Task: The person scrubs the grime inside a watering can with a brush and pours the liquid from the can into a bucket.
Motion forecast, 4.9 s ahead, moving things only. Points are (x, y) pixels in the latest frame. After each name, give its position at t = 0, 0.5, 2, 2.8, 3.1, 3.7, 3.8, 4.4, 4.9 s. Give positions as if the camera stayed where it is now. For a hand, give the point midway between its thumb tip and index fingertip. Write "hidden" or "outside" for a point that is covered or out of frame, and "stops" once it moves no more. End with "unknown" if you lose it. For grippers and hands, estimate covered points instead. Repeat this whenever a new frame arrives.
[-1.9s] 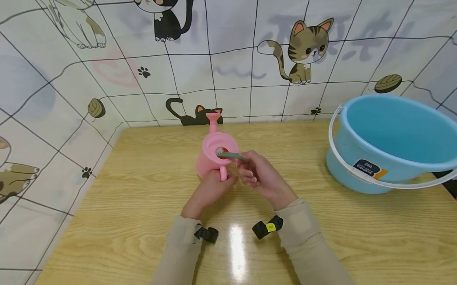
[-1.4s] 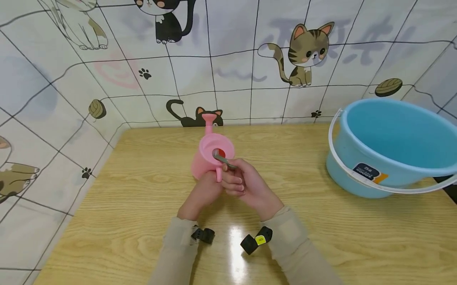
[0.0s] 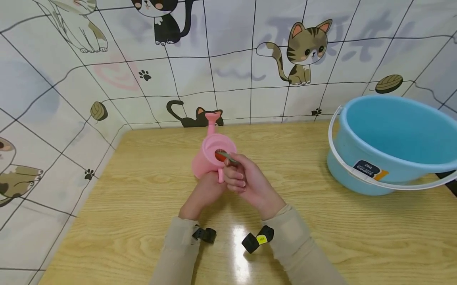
right hand: (233, 160) (243, 165) (232, 162) (226, 165) (226, 167) (228, 165) stops

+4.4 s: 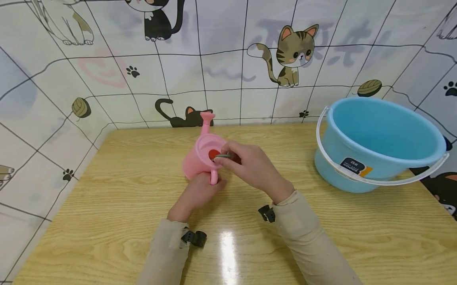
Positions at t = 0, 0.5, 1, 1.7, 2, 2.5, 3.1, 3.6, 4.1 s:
right hand: (222, 162) (222, 161) (228, 150) (225, 153) (221, 157) (230, 145) (236, 139) (232, 144) (238, 137)

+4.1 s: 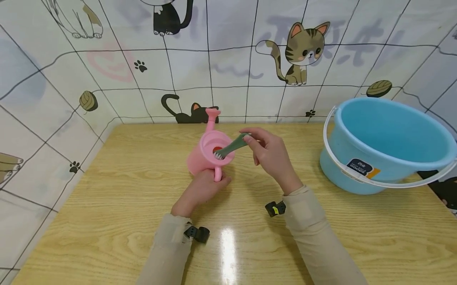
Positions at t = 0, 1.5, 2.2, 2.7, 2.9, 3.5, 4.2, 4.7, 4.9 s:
small green brush: (233, 146) (228, 152) (232, 149) (235, 146) (235, 148) (228, 155) stops
right hand: (245, 135) (232, 147) (240, 141) (246, 137) (246, 139) (235, 151) (237, 148) (247, 145) (247, 151)

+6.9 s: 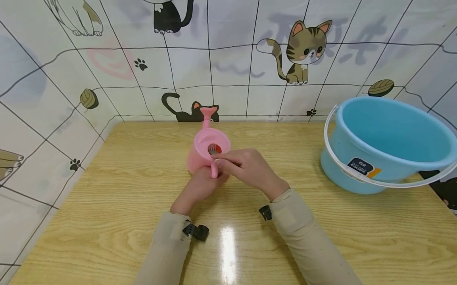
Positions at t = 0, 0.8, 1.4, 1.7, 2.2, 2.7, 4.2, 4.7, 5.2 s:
small green brush: (215, 154) (219, 161) (218, 161) (218, 161) (220, 156) (221, 158) (224, 162) stops

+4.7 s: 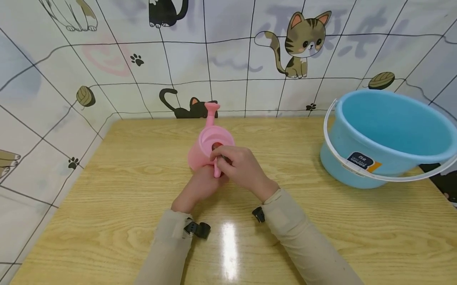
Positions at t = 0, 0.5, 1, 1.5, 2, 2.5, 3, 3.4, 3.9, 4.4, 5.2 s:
right hand: (218, 159) (220, 158) (215, 162) (211, 159) (212, 155) (212, 153) (205, 161) (205, 161) (209, 153) (212, 149) (208, 154)

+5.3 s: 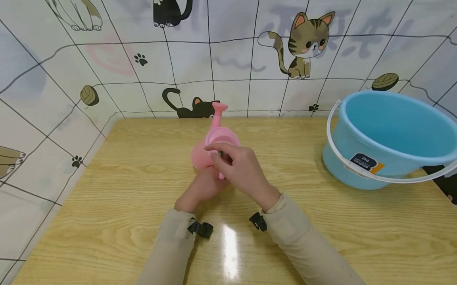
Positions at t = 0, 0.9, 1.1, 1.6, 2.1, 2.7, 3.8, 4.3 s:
right hand: (212, 152) (215, 147) (216, 149) (215, 152) (213, 163) (218, 163) (220, 161) (212, 169)

